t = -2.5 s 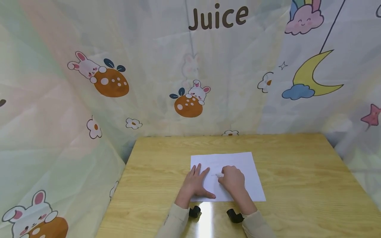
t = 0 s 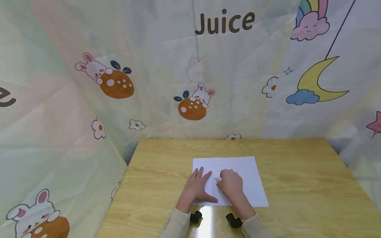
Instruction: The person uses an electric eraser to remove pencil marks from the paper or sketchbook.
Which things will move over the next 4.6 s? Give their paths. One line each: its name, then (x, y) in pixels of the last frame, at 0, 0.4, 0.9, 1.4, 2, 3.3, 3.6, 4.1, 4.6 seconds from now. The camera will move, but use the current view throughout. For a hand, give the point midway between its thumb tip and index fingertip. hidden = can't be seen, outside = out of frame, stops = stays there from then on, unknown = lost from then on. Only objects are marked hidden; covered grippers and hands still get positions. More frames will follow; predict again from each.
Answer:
white electric eraser: (220, 179) (219, 179) (219, 180) (218, 180) (217, 181) (220, 181) (223, 182) (231, 176) (245, 166)
right hand: (223, 183) (222, 183) (222, 184) (221, 184) (220, 183) (221, 183) (225, 184) (231, 178) (245, 168)

